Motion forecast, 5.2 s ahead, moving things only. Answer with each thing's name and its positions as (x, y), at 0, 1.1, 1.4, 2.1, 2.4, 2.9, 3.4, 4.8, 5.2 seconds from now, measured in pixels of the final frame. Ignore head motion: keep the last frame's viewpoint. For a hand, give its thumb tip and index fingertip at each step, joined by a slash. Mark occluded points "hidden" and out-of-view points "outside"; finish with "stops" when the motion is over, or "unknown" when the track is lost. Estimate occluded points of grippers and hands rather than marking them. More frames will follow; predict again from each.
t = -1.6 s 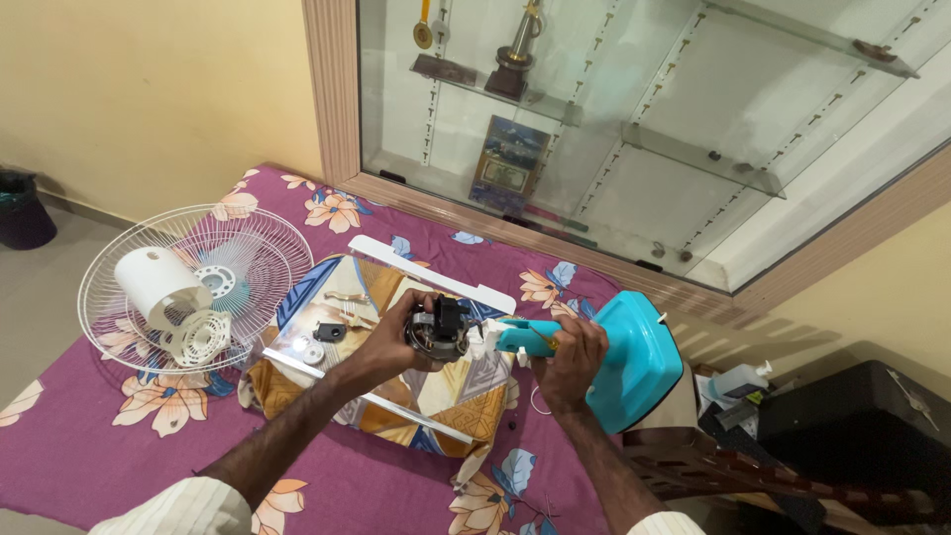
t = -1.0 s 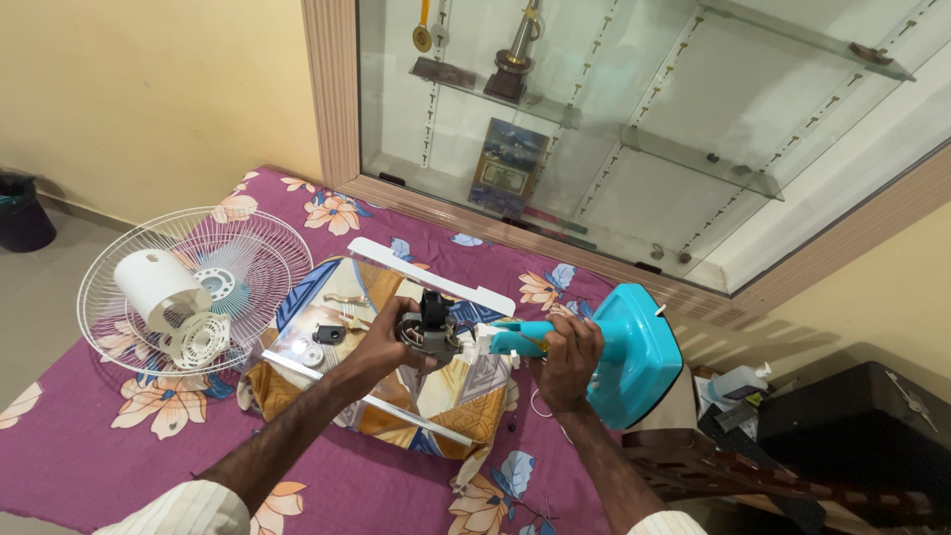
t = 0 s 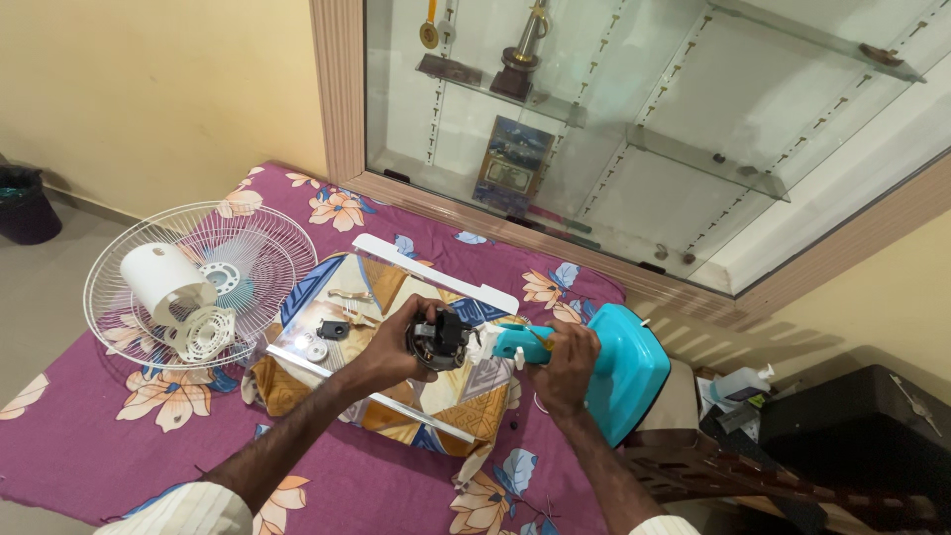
metal fan motor: (437, 339) (434, 327) (433, 324) (425, 353) (420, 356) (416, 367) (418, 362) (426, 347) (423, 352)
teal fan stand with base: (606, 364) (618, 346) (618, 347) (594, 359) (590, 365) (570, 398) (575, 397) (560, 418) (561, 420)
yellow-handled screwdriver: (544, 342) hidden hidden (540, 341) (534, 343) (517, 359) (521, 357) hidden hidden
left hand: (437, 378)/(434, 322) (432, 366)/(426, 310) (440, 356)/(425, 305) (422, 317)/(426, 330) (416, 318)/(432, 354) (419, 331)/(431, 356) (416, 316)/(432, 360) (441, 341)/(425, 365) (447, 328)/(425, 350)
right hand: (525, 346)/(547, 336) (530, 342)/(554, 346) (528, 343)/(553, 346) (518, 365)/(536, 336) (506, 365)/(530, 334) (501, 394)/(514, 358) (502, 386)/(517, 353) stops

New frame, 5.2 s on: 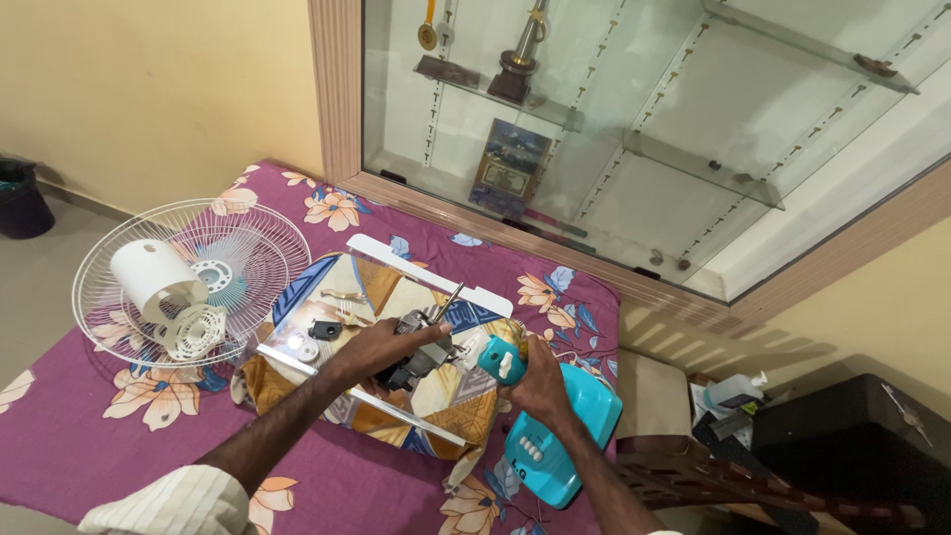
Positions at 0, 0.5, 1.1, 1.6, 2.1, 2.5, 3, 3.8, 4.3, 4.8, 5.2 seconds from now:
metal fan motor: (418, 349) (421, 351) (414, 359) (416, 349) (419, 348) (421, 350) (429, 355) (442, 376) (431, 352) (425, 347) (417, 352)
teal fan stand with base: (554, 421) (560, 431) (572, 431) (564, 423) (558, 424) (558, 426) (559, 435) (532, 433) stops
yellow-handled screwdriver: hidden hidden (516, 340) (518, 338) (521, 336) (520, 335) (514, 344) (505, 358) hidden hidden hidden
left hand: (443, 326)/(420, 348) (431, 322)/(406, 373) (417, 327)/(407, 373) (421, 328)/(405, 341) (431, 332)/(407, 340) (433, 334)/(410, 345) (442, 357)/(418, 334) (431, 413)/(458, 352) (416, 384)/(436, 332) (418, 375)/(419, 330) (420, 366)/(399, 335)
right hand: (501, 384)/(518, 352) (501, 397)/(514, 328) (509, 402)/(514, 323) (505, 390)/(513, 329) (505, 391)/(512, 332) (504, 393)/(513, 330) (505, 406)/(514, 330) (508, 391)/(494, 361) (495, 401)/(503, 359) (479, 400)/(495, 348) (488, 399)/(499, 361)

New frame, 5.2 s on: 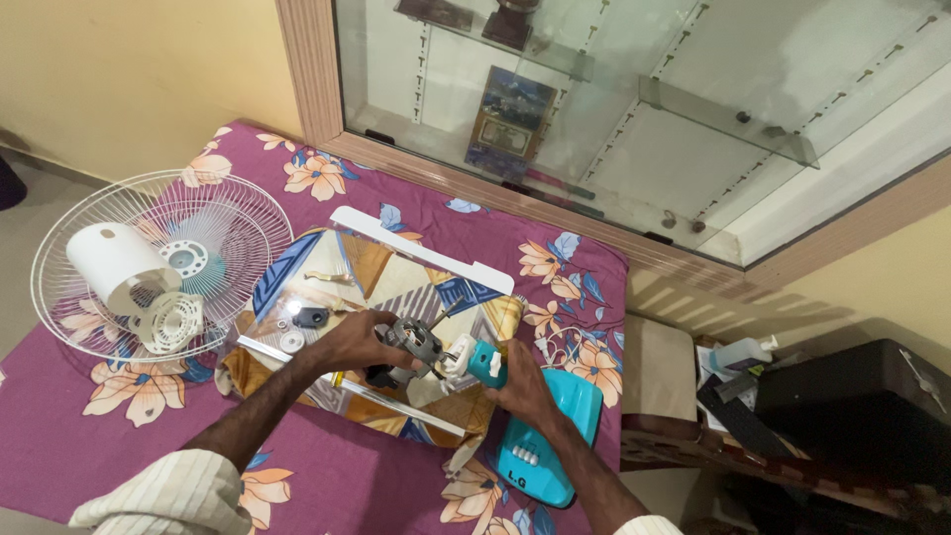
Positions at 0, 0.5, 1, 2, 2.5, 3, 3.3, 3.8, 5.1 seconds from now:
metal fan motor: (409, 348) (411, 346) (411, 348) (419, 365) (414, 336) (407, 330) (403, 324) (392, 319) (391, 313)
teal fan stand with base: (539, 424) (553, 424) (563, 423) (559, 425) (551, 416) (539, 409) (536, 410) (537, 411) (544, 427)
left hand: (412, 365)/(389, 327) (409, 368)/(396, 328) (414, 370)/(396, 329) (403, 380)/(434, 346) (390, 335)/(426, 318) (373, 316)/(406, 303) (368, 315)/(404, 295) (349, 324)/(387, 294) (467, 388)/(472, 353)
right hand: (488, 389)/(499, 350) (499, 388)/(510, 352) (501, 394)/(519, 363) (508, 390)/(538, 329) (501, 375)/(523, 327) (488, 367)/(516, 319) (487, 368)/(513, 324) (487, 376)/(517, 324) (494, 374)/(498, 372)

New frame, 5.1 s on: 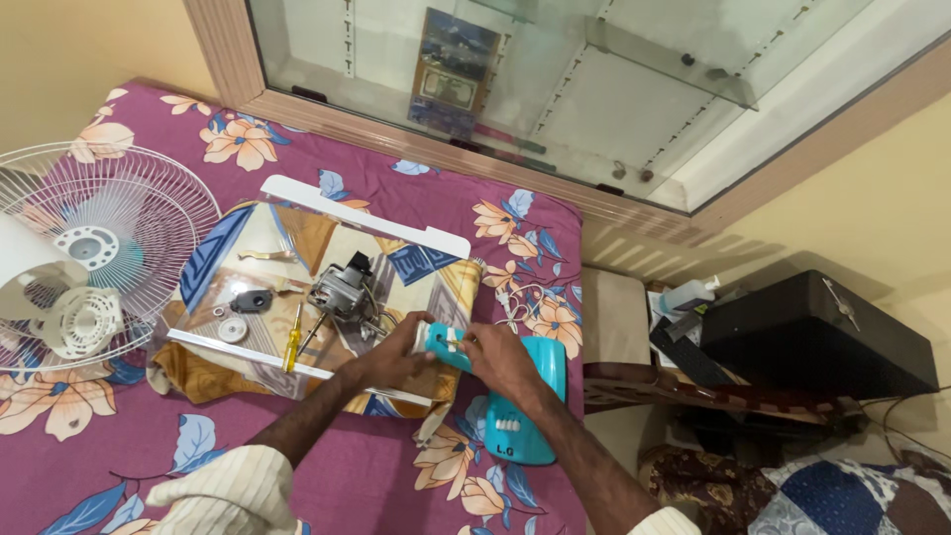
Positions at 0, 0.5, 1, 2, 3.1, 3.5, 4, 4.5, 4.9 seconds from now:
right hand: (461, 344)/(465, 341) (450, 342)/(454, 344) (452, 340)/(455, 337) (453, 368)/(445, 340) (439, 334)/(446, 319) (435, 337)/(440, 321) (433, 343)/(420, 307) (435, 344)/(416, 325) (432, 345)/(412, 315)

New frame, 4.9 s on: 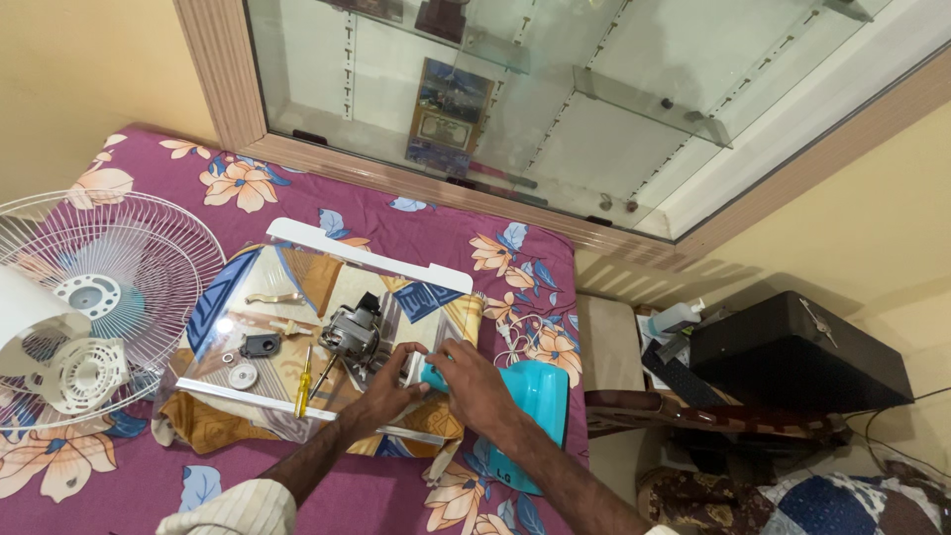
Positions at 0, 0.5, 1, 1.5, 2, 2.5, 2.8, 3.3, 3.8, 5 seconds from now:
yellow-handled screwdriver: hidden hidden hidden hidden (469, 355) (460, 356) (451, 354) (434, 351) (484, 338) (502, 374)
left hand: (429, 388)/(429, 353) (428, 388)/(427, 353) (430, 385)/(430, 354) (430, 387)/(432, 352) (432, 392)/(433, 356) (429, 389)/(425, 357) (426, 390)/(427, 357) (430, 388)/(425, 355) (438, 393)/(435, 347) (432, 389)/(430, 332)
right hand: (446, 383)/(426, 354) (429, 392)/(434, 361) (441, 370)/(443, 359) (440, 372)/(429, 356) (471, 363)/(467, 340) (439, 404)/(460, 359) (440, 394)/(454, 343) (439, 377)/(443, 348) (454, 376)/(473, 363) (485, 363)/(495, 384)

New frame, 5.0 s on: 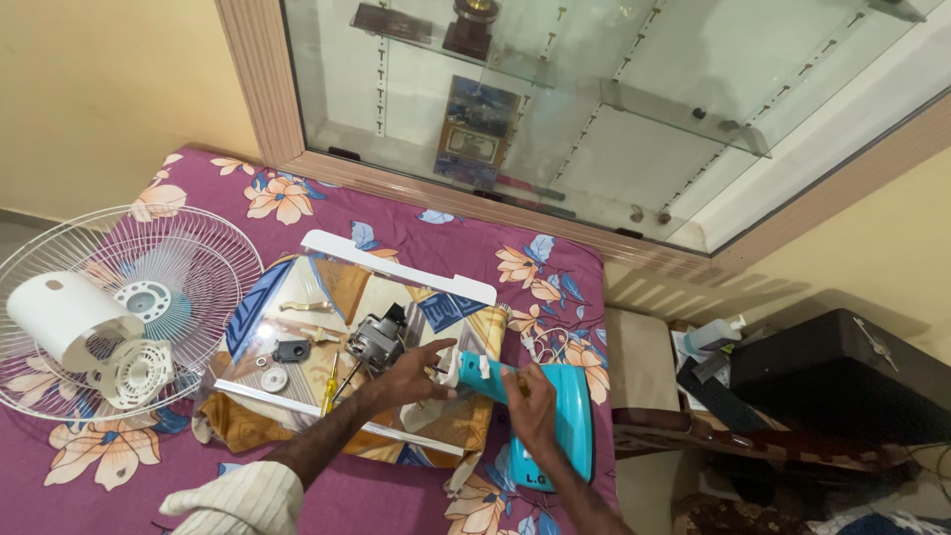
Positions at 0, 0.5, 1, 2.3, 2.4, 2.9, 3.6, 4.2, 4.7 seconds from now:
teal fan stand with base: (538, 412) (540, 413) (545, 407) (541, 406) (545, 402) (536, 387) stops
yellow-handled screwdriver: (522, 383) hidden hidden hidden hidden hidden hidden (473, 346) (479, 362)
left hand: (452, 395)/(452, 340) (450, 391)/(462, 346) (443, 394)/(460, 343) (431, 396)/(451, 351) stops
right hand: (504, 371)/(514, 393) (476, 413)/(491, 357) (485, 399)/(489, 357) (480, 411)/(476, 369) (480, 409)/(471, 365) (472, 373)/(478, 352) (466, 363)/(472, 360) (465, 370)/(472, 352) (462, 374)/(477, 369)

